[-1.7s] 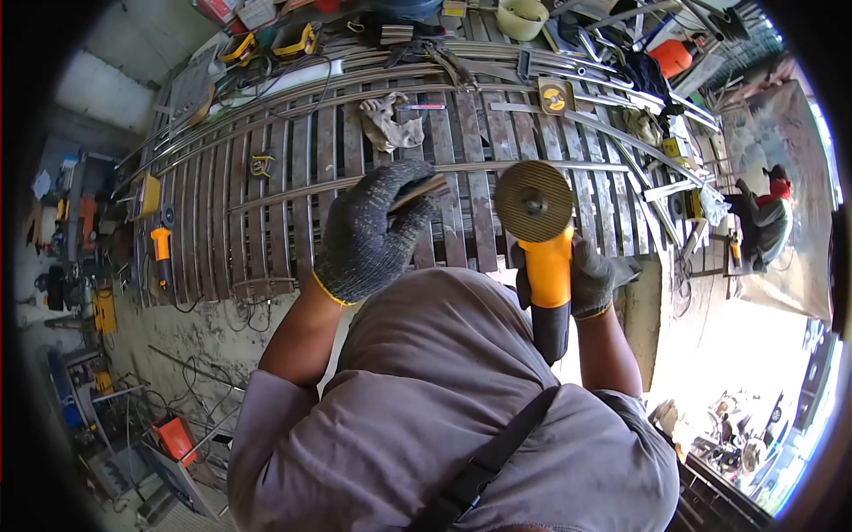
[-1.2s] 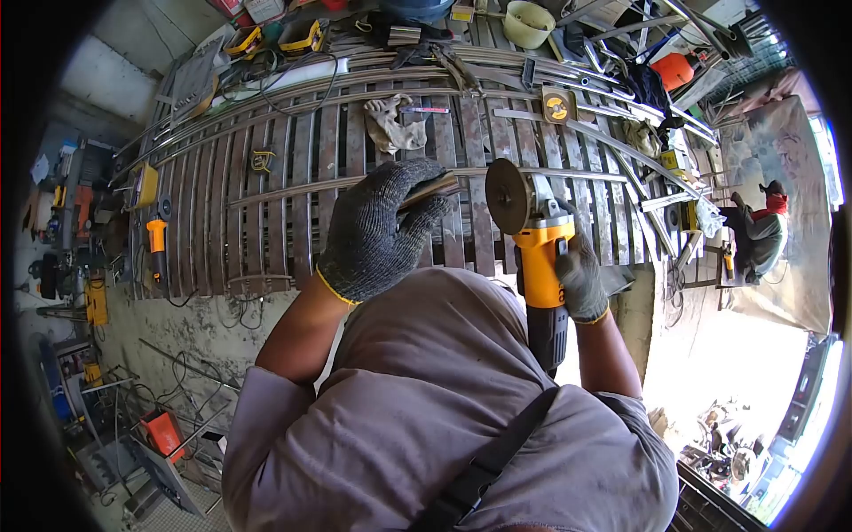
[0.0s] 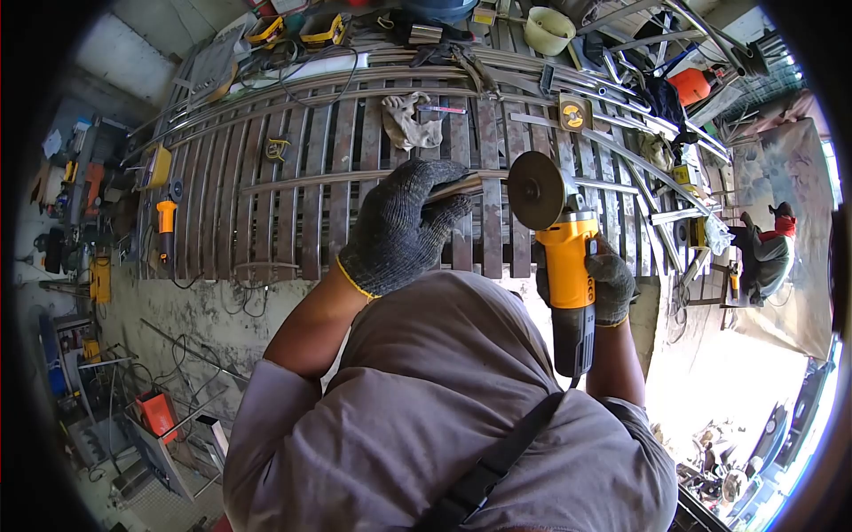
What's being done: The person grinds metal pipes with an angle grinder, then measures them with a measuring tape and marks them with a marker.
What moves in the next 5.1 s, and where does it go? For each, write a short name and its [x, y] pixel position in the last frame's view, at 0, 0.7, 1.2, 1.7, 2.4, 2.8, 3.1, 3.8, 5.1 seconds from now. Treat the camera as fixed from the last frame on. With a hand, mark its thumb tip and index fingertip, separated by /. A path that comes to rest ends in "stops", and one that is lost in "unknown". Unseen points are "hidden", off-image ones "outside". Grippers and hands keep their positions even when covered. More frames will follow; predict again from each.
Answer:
orange and black angle grinder: [564, 258] [570, 269] [548, 215] [546, 215] [552, 219] stops
short shiny metal pipe: [453, 189] [368, 222] [379, 240] [394, 215] [389, 221] [388, 231] stops
grey knit glove with yellow cuff: [397, 229] [350, 260] [361, 268] [369, 234] [353, 235] [337, 240] [337, 243] [330, 259] [315, 319]
left hand: [465, 204]/[458, 173] [374, 220]/[382, 217] [394, 241]/[385, 231] [399, 221]/[395, 210] [387, 239]/[380, 205] [369, 239]/[361, 208] [368, 240]/[355, 208] [345, 234]/[343, 221] [332, 315]/[374, 284]
right hand: [593, 259]/[557, 220] [569, 276]/[556, 272] [554, 237]/[551, 212] [552, 234]/[550, 203] [500, 254]/[504, 239] [444, 268]/[456, 267] [439, 276]/[447, 265] [464, 257]/[466, 256] [416, 299]/[415, 283]

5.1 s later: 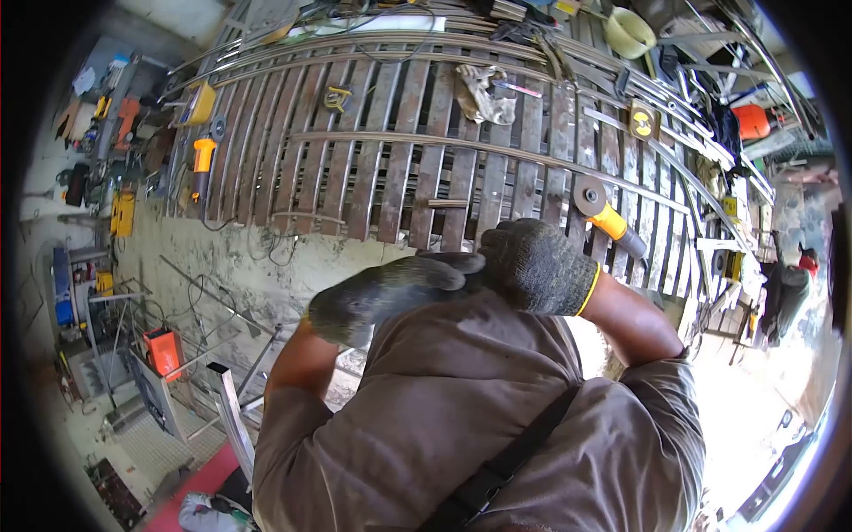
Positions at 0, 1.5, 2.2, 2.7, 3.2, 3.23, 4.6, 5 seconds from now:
grey knit glove with yellow cuff: [386, 290] [389, 253] [386, 247] [434, 241] [420, 253] [420, 254] [419, 274] [620, 233]
left hand: [407, 288]/[458, 262] [425, 350]/[486, 292] [424, 337]/[490, 279] [515, 309]/[572, 247] [464, 291]/[516, 268] [472, 293]/[522, 265] [482, 325]/[520, 316] [377, 165]/[427, 143]
right hand: [490, 282]/[489, 265] [537, 315]/[544, 300] [543, 309]/[547, 296] [516, 312]/[517, 291] [580, 338]/[583, 322] [579, 331]/[586, 304] [527, 296]/[536, 241] [664, 286]/[675, 277]

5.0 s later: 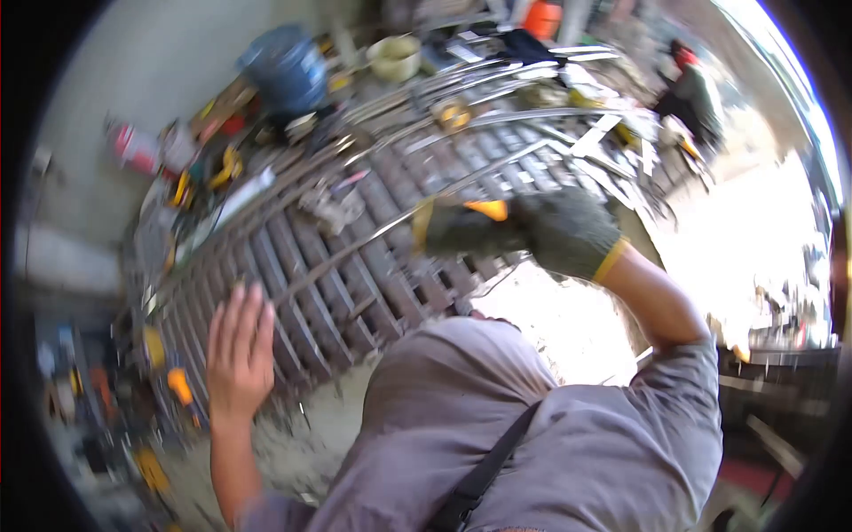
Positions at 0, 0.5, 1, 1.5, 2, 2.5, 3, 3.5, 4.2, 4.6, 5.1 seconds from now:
short shiny metal pipe: [359, 309] [359, 309] [359, 309] [359, 309] [359, 309] [359, 309] [359, 309] [359, 309] [357, 292] [332, 271] [262, 286]
red and white marker: [351, 180] [351, 180] [350, 181] [363, 162] [462, 212] [395, 345] [372, 432] [406, 415] [474, 310] [420, 278] [368, 300]
grey knit glove with yellow cuff: [466, 229] [387, 247] [302, 257] stops
left hand: [262, 333]/[271, 302] [357, 270]/[355, 262] [334, 198]/[335, 189] [357, 173]/[358, 171] [448, 236]/[464, 245] [368, 381]/[358, 371] [350, 469]/[338, 470] [396, 466]/[375, 458] [359, 292]/[359, 299] [313, 272]/[333, 248] [266, 284]/[279, 273]
right hand: [524, 232]/[527, 216] [453, 285]/[430, 228] [474, 273]/[465, 246] [512, 232]/[505, 210] [456, 205]/[445, 219] [405, 344]/[385, 339] [380, 458]/[361, 451] [400, 428]/[390, 415] [439, 312]/[433, 289] [370, 281]/[365, 251] [303, 321]/[305, 287]

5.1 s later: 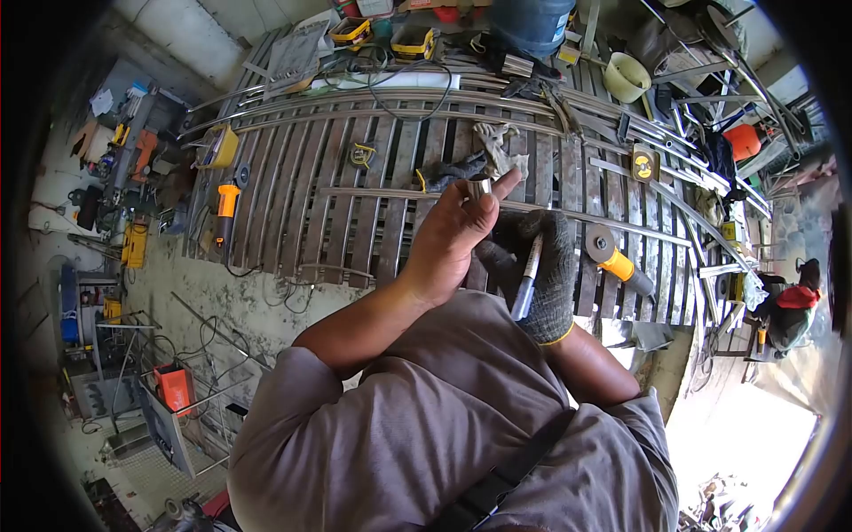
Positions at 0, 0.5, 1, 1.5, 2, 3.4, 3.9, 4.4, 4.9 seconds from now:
short shiny metal pipe: [479, 194] [458, 202] [433, 199] [370, 146] [368, 146] [430, 202] [421, 243] [442, 273] [478, 272]
red and white marker: [528, 274] [498, 273] [496, 272] [505, 268] [517, 285] [528, 284] [533, 307] [507, 383] [547, 384]
black and yellow tape measure: [362, 156] [362, 156] [362, 156] [367, 155] [373, 154] [516, 276] [531, 302] [514, 380] [550, 378]
left hand: [489, 198]/[496, 194] [461, 187]/[483, 189] [453, 207]/[464, 201] [384, 149]/[368, 149] [387, 167]/[369, 151] [435, 214]/[444, 207] [427, 242]/[422, 242] [435, 277]/[434, 263] [471, 275]/[471, 260]
right hand: [479, 254]/[507, 226] [469, 241]/[485, 228] [466, 255]/[480, 235] [484, 249]/[497, 244] [497, 268]/[515, 252] [507, 277]/[526, 268] [527, 296]/[542, 292] [517, 389]/[526, 377] [547, 372]/[560, 375]

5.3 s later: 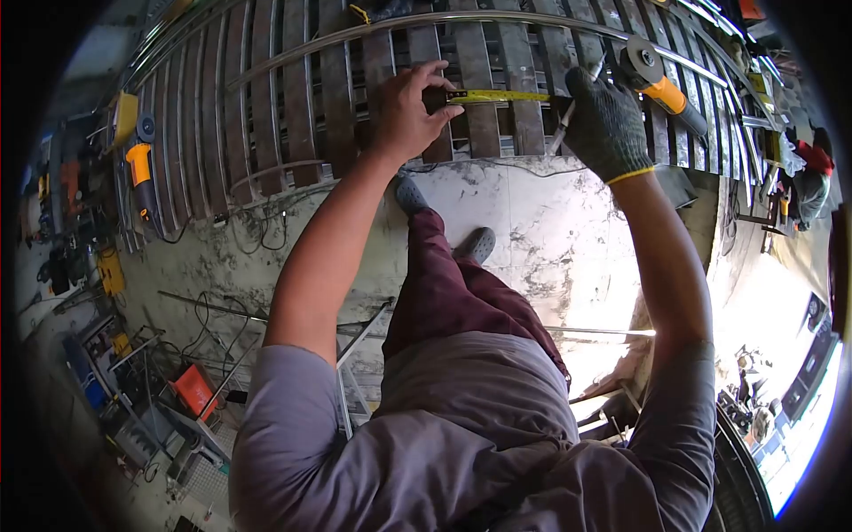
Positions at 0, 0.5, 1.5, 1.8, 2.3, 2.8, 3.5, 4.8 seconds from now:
short shiny metal pipe: [469, 102] [461, 123] stops
red and white marker: [570, 113] [551, 92] [551, 101] [546, 101] [514, 71] [593, 124] [497, 136] [492, 133]
black and yellow tape measure: [564, 106] [540, 95] [535, 99] [534, 98] [495, 101] [590, 96] [612, 123] [612, 123]
left hand: [461, 107]/[447, 65] [442, 113]/[439, 67] [445, 96]/[439, 88] [448, 100]/[442, 85] [435, 100]/[431, 95] [413, 86]/[412, 86] [432, 109]/[425, 106] [440, 116]/[419, 114]
right hand: [566, 100]/[574, 91] [536, 89]/[545, 77] [538, 94]/[545, 79] [534, 93]/[541, 79] [493, 99]/[501, 75] [596, 110]/[580, 86] [474, 144]/[480, 110] [487, 121]/[486, 102]

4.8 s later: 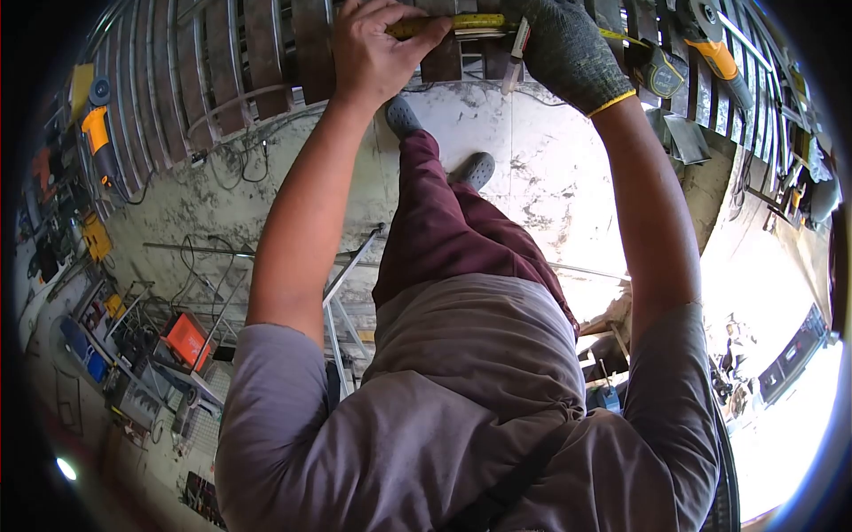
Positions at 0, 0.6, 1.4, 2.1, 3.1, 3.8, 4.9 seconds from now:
red and white marker: [518, 51] [517, 51] [548, 52] [546, 59] [543, 57] [610, 130] [535, 97]
right hand: [511, 35]/[513, 11] [513, 33]/[506, 8] [529, 31]/[542, 4] [511, 37]/[523, 6] [509, 36]/[522, 6] [582, 78]/[557, 55] [478, 65]/[493, 51]

